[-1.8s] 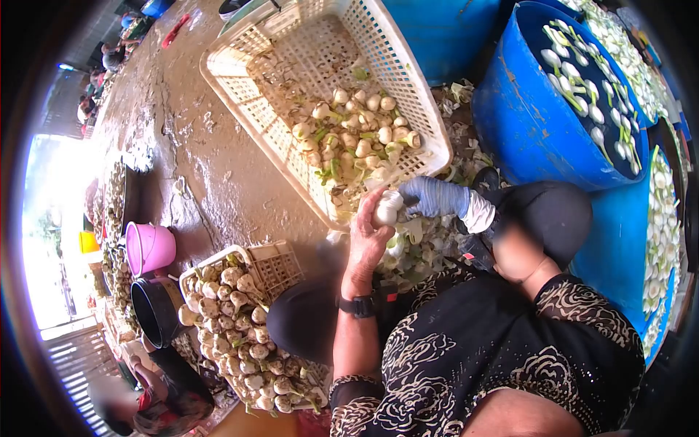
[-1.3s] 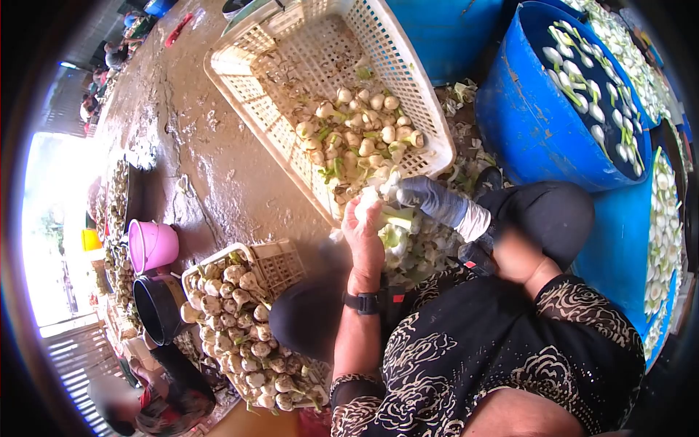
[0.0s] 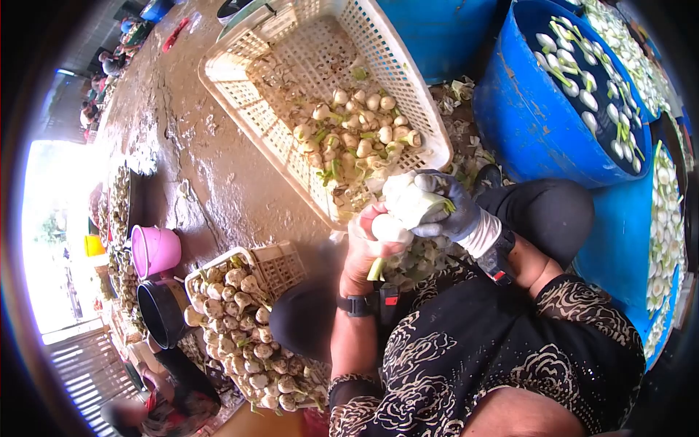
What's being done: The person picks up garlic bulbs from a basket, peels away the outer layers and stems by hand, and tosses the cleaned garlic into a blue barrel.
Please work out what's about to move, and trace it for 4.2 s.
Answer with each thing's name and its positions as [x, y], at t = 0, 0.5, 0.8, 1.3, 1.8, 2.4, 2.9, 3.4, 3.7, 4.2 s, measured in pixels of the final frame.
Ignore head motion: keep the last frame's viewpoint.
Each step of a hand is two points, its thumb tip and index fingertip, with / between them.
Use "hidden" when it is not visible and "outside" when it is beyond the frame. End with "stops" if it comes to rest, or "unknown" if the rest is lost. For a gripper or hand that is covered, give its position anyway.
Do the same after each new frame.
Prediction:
white garlic bulb with green stem: [389, 229] [353, 210] [373, 186] hidden hidden hidden hidden hidden hidden hidden
white garlic bulb with green stem: [393, 149] [393, 149] [393, 149] [386, 149] [348, 193] [364, 202] [356, 205] [367, 199] [362, 202] [357, 205]
left hand: [403, 235]/[395, 209] [362, 205]/[344, 203] [347, 203]/[345, 208] [395, 201]/[393, 203] [356, 194]/[339, 185] [377, 207]/[354, 197] [343, 205]/[345, 193] [374, 203]/[356, 190] [358, 203]/[352, 193] [356, 196]/[362, 191]
right hand: [427, 201]/[403, 180] [388, 221]/[383, 222] [393, 188]/[393, 204] [388, 151]/[384, 141] [352, 158]/[355, 174] [359, 188]/[371, 196] [375, 202]/[372, 197] [365, 183]/[375, 194] [372, 189]/[376, 197] [371, 199]/[367, 181]

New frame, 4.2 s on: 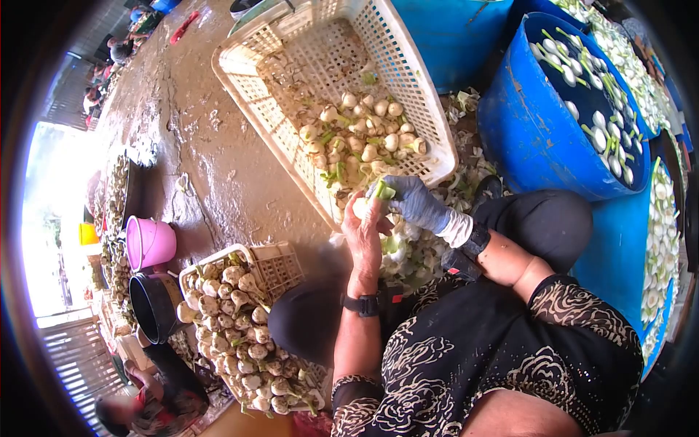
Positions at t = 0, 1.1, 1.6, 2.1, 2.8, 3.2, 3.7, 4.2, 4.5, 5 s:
white garlic bulb with green stem: [365, 208] [378, 208] [388, 193] [380, 205] [381, 205] [393, 208] [377, 209] [371, 209] [377, 217] [369, 217]
left hand: [366, 198]/[371, 193] [390, 211]/[370, 194] [391, 208]/[375, 187] [393, 212]/[374, 196] [393, 212]/[370, 193] [397, 215]/[386, 204] [374, 208]/[367, 200] [357, 205]/[359, 196] [368, 204]/[370, 202] [346, 204]/[359, 194]
right hand: [379, 202]/[376, 184] [396, 197]/[396, 193] [401, 179]/[400, 179] [397, 191]/[393, 177] [392, 197]/[388, 186] [397, 187]/[401, 182] [393, 200]/[395, 194] [394, 201]/[396, 183] [387, 217]/[383, 208] [397, 211]/[396, 197]

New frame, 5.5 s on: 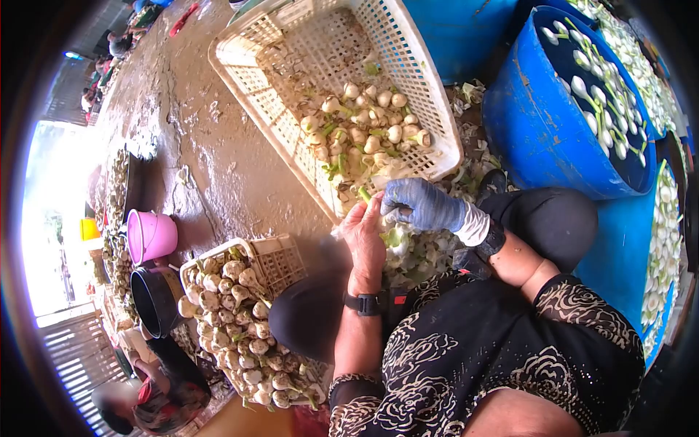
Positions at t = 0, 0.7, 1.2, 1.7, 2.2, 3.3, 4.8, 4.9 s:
white garlic bulb with green stem: [381, 215] [378, 218] [378, 217] [363, 212] [378, 218] [363, 213] [384, 213] [390, 186]
left hand: [373, 200]/[377, 196] [362, 199]/[373, 197] [359, 197]/[369, 190] [341, 197]/[354, 194] [362, 200]/[371, 194] [345, 195]/[361, 192] [371, 191]/[372, 183] [350, 190]/[352, 183]
right hand: [391, 214]/[394, 207] [387, 220]/[385, 206] [384, 221]/[381, 207] [404, 206]/[408, 200] [386, 222]/[391, 210] [385, 217]/[383, 200] [379, 226]/[380, 210] [394, 164]/[381, 167]

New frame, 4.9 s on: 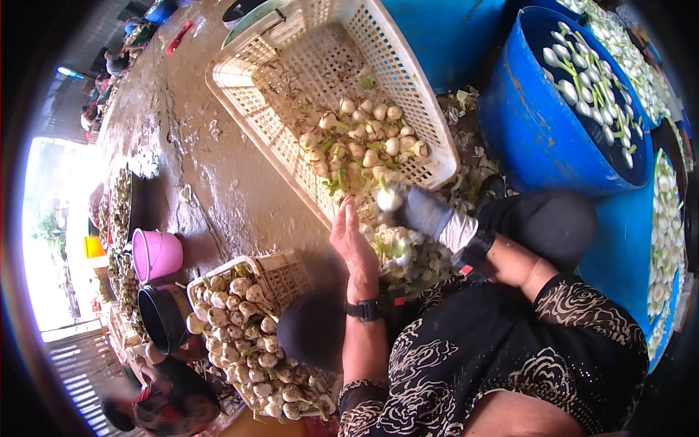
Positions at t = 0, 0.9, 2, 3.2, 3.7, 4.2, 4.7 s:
white garlic bulb with short stem: hidden hidden [381, 171] [376, 218] [377, 217] [379, 215] [384, 216]
left hand: [350, 206]/[351, 198] [358, 205]/[359, 203] [373, 205]/[362, 199] [363, 222]/[366, 209] [386, 215]/[377, 199] [392, 215]/[376, 200] [389, 221]/[380, 200]
right hand: [391, 178]/[379, 181] [383, 189]/[340, 199] [380, 156]/[380, 156] [390, 211]/[399, 203] [394, 200]/[392, 195] [391, 203]/[389, 195] [408, 171]/[402, 168]

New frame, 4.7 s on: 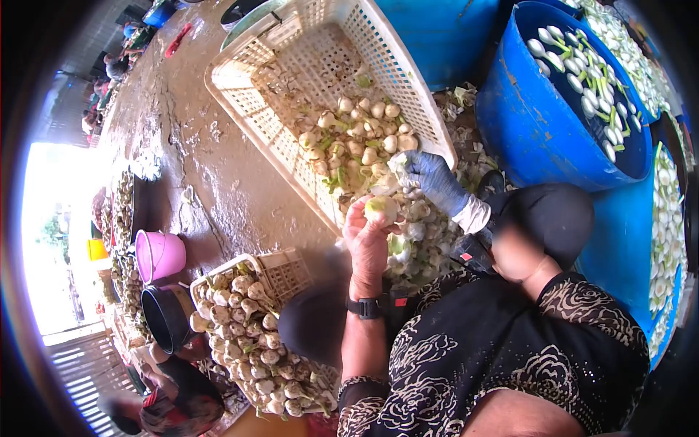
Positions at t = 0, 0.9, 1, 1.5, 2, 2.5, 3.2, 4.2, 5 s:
white garlic bulb with short stem: [380, 211] [395, 216] [390, 217] [382, 210] [392, 217] [386, 215] [388, 218] [376, 222] hidden
left hand: [385, 216]/[376, 195] [405, 223]/[383, 199] [402, 228]/[384, 198] [391, 220]/[373, 195] [396, 223]/[389, 207] [395, 218]/[384, 201] [396, 226]/[384, 205] [358, 215]/[372, 206] [342, 208]/[350, 201]
right hand: [403, 167]/[398, 164] [409, 172]/[407, 173] [414, 172]/[410, 173] [401, 206]/[397, 191] [408, 196]/[410, 193] [406, 207]/[401, 199] [406, 207]/[407, 202] [418, 193]/[406, 190] [377, 84]/[361, 85]

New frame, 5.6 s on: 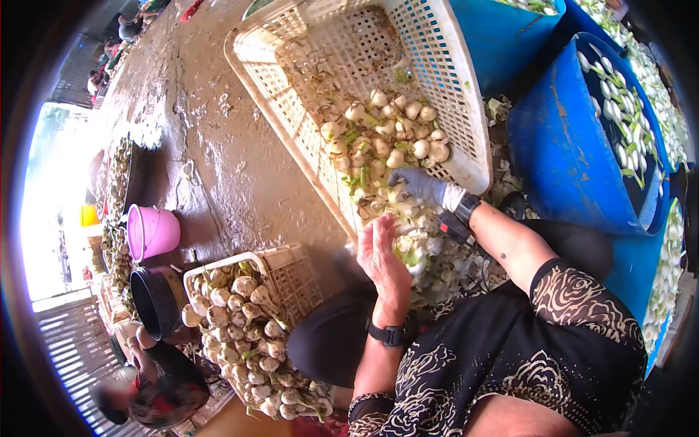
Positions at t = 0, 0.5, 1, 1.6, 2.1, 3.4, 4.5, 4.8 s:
white garlic bulb with green stem: [398, 192] [395, 230] [424, 236] [423, 247] [417, 236] [430, 240] [440, 228] hidden
left hand: [377, 224]/[383, 220] [401, 232]/[385, 212] [438, 247]/[415, 225] [416, 245]/[415, 233] [398, 237]/[412, 223] [439, 249]/[422, 220] [433, 243]/[419, 228] [431, 236]/[424, 225]
right hand: [396, 199]/[390, 186] [416, 236]/[408, 208] [439, 219]/[439, 219] [442, 239]/[443, 235] [442, 224]/[439, 209] [443, 242]/[438, 222] [444, 209]/[440, 203] [419, 104]/[414, 96]

